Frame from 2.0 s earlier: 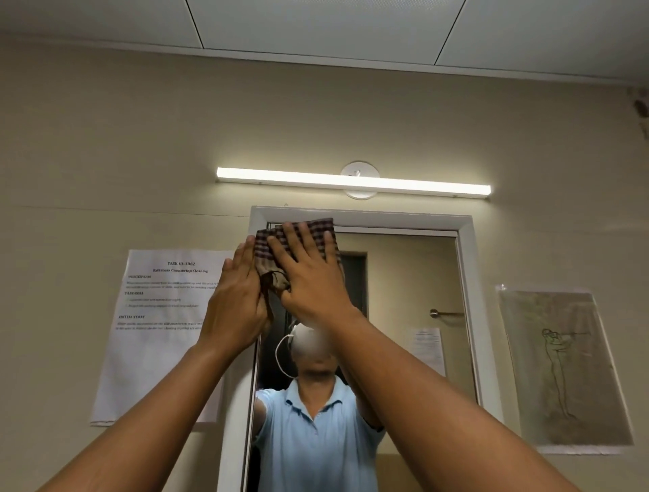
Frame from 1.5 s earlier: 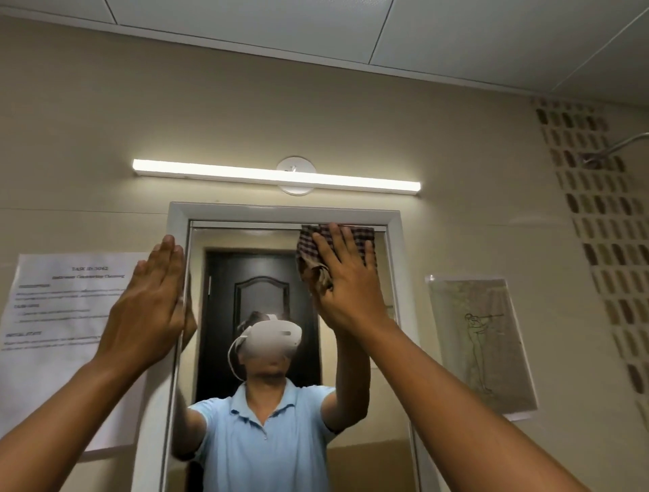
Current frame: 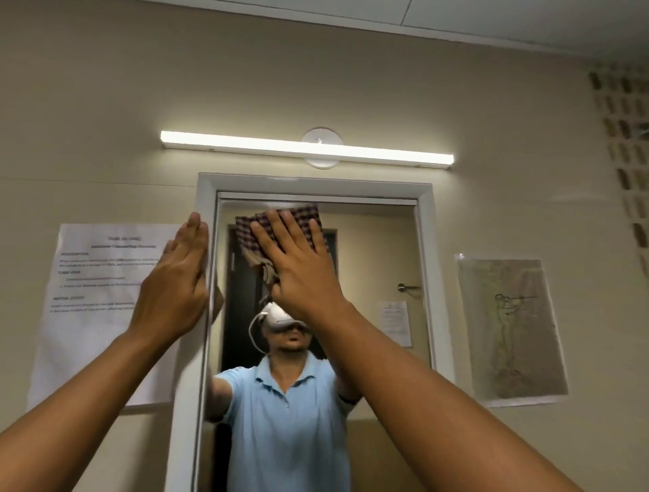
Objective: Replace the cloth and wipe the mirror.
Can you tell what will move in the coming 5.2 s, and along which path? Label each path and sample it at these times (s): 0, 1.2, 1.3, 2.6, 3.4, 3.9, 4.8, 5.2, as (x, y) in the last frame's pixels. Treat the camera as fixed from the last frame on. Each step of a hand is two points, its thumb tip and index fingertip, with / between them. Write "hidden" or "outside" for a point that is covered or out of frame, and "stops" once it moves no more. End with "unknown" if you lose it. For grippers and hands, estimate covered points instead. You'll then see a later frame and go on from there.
checkered cloth: (279, 241) (323, 239) (279, 252) (357, 256) (281, 288) (282, 353) (314, 331) (244, 405)
left hand: (203, 268)/(206, 218) (200, 285)/(203, 227) (200, 285)/(202, 227) (200, 329)/(206, 273) (201, 343)/(204, 286) (195, 345)/(201, 289) (198, 349)/(202, 291) (207, 370)/(198, 314)
right hand: (265, 270)/(261, 223) (289, 260)/(305, 215) (253, 283)/(258, 228) (338, 282)/(342, 236) (256, 332)/(262, 272) (284, 393)/(265, 345) (275, 365)/(291, 309) (231, 451)/(214, 391)

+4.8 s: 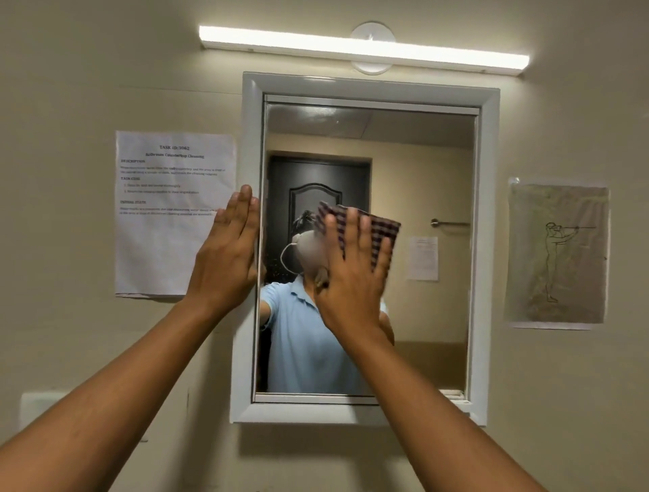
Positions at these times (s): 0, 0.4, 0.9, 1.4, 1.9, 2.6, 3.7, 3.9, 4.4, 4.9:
checkered cloth: (357, 241) (292, 300) (419, 273) (384, 324) (292, 348) (426, 341) (418, 394) (446, 399) (329, 390) (342, 444)
left hand: (251, 251)/(253, 197) (261, 267)/(250, 219) (257, 298)/(255, 248) (263, 308)/(255, 258) (256, 322)/(249, 274) (256, 329)/(250, 280) (251, 332)/(247, 281) (256, 332)/(248, 282) (255, 330)/(247, 282) (248, 334)/(245, 288)
right hand: (319, 270)/(336, 219) (281, 335)/(267, 286) (396, 297)/(403, 250) (350, 346)/(370, 299) (290, 385)/(265, 337) (385, 354)/(419, 318) (435, 434)/(416, 401) (471, 423)/(457, 403) (348, 413)/(342, 389) (356, 437)/(356, 442)

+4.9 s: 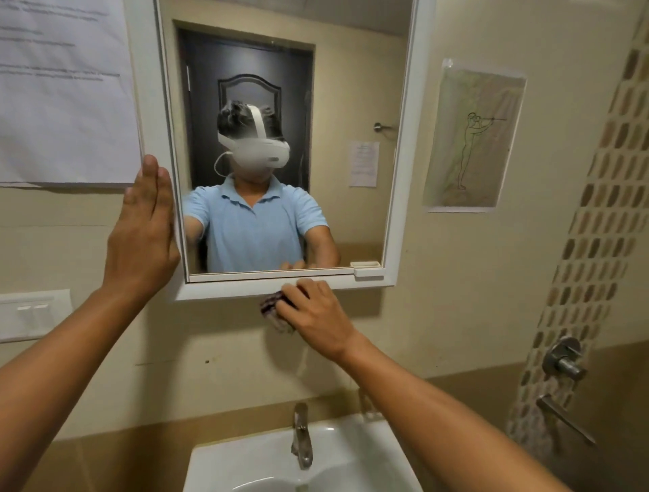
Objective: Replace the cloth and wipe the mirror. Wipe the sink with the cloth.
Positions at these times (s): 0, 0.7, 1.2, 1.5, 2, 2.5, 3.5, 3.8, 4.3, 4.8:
checkered cloth: (278, 308) (371, 378) outside outside (302, 470) (337, 487) (335, 435) (370, 443) (331, 443) (373, 435)
left hand: (173, 218)/(160, 166) (278, 350)/(265, 315) (327, 481)/(316, 485) outside (320, 469)/(315, 461) (336, 468)/(340, 462) (353, 447)/(334, 420) (391, 464)/(377, 430) (342, 461)/(327, 429) (391, 451)/(381, 421)
right hand: (290, 302)/(290, 306) (374, 356)/(376, 350) (346, 458)/(334, 466) outside/(332, 480) outside/(289, 490) (355, 473)/(354, 476) outside/(405, 460) outside/(408, 465) outside/(408, 467) outside/(412, 470)

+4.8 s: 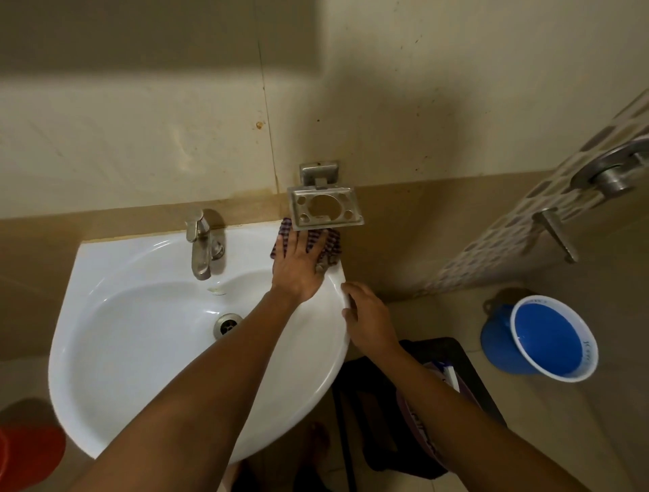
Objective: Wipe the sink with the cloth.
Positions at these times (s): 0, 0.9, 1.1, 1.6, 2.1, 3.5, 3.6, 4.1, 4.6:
checkered cloth: (307, 244) (313, 299) (313, 308) (266, 432) (215, 461) (117, 431) (140, 444) (85, 377) (129, 344)
left hand: (325, 262)/(323, 230) (348, 305)/(306, 282) (343, 315)/(312, 289) (279, 472)/(299, 434) outside/(244, 421) (133, 440)/(140, 424) (158, 456)/(167, 434) (97, 395)/(120, 360) (146, 359)/(159, 324)
right hand: (346, 310)/(344, 283) (354, 312)/(349, 305) (357, 313)/(349, 303) (352, 339)/(350, 317) (339, 382)/(338, 359) (224, 430)/(233, 426) (208, 434)/(222, 436) (218, 427)/(226, 439) (215, 426)/(221, 420)

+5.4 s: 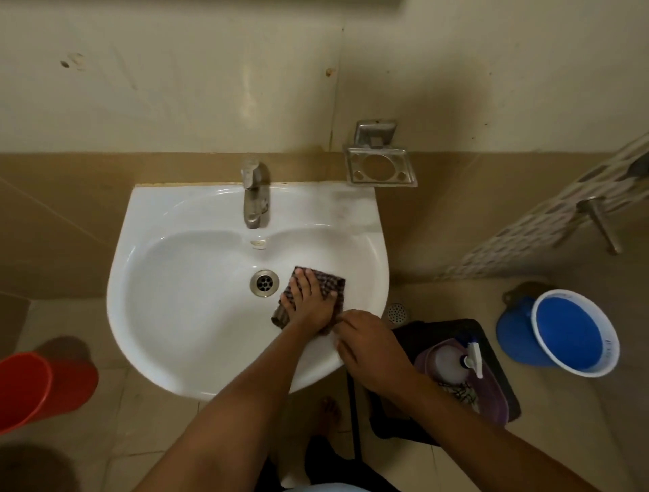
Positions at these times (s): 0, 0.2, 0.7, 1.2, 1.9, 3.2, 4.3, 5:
checkered cloth: (309, 297) (320, 276) (285, 333) (169, 279) (275, 250) (309, 313) (136, 193) (156, 205)
left hand: (333, 290)/(307, 270) (340, 267)/(308, 252) (299, 344)/(311, 315) (198, 294)/(185, 257) (252, 231)/(267, 234) (319, 320)/(323, 307) (129, 210)/(138, 198) (184, 212)/(168, 188)
right hand: (338, 336)/(332, 334) (339, 338)/(334, 337) (345, 336)/(338, 332) (331, 333)/(325, 326) (341, 324)/(332, 311) (366, 288)/(359, 281) (284, 307)/(284, 295) (315, 322)/(310, 310)

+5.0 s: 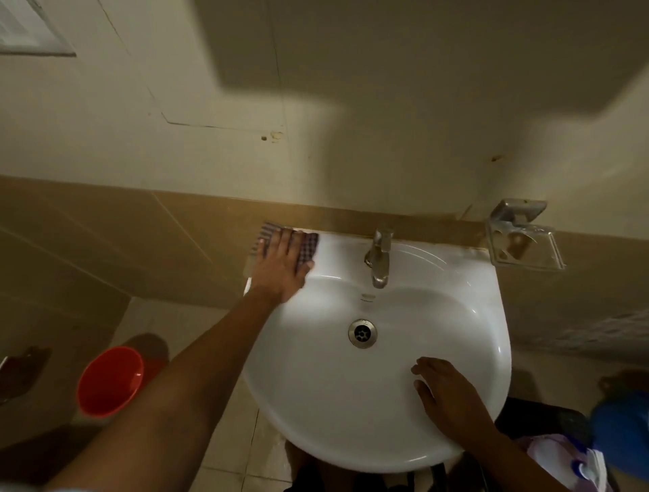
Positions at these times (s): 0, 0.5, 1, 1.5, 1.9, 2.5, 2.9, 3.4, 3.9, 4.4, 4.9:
checkered cloth: (284, 249) (323, 260) (329, 263) (313, 266) (304, 265) (316, 257) (365, 283) (411, 254) (421, 265) (346, 278) (309, 337)
left hand: (308, 259)/(294, 233) (353, 275)/(341, 248) (358, 276)/(345, 248) (341, 275)/(329, 248) (329, 272)/(315, 249) (342, 260)/(332, 238) (383, 298)/(376, 274) (427, 266)/(417, 242) (437, 286)/(436, 260) (349, 301)/(361, 279) (305, 315)/(317, 314)
right hand: (419, 391)/(416, 376) (418, 387)/(414, 378) (415, 388)/(413, 373) (427, 327)/(430, 302) (435, 317)/(435, 283) (434, 320)/(435, 285) (435, 319)/(434, 283) (459, 314)/(461, 282) (477, 311)/(475, 287) (452, 322)/(452, 299) (343, 343)/(347, 328)

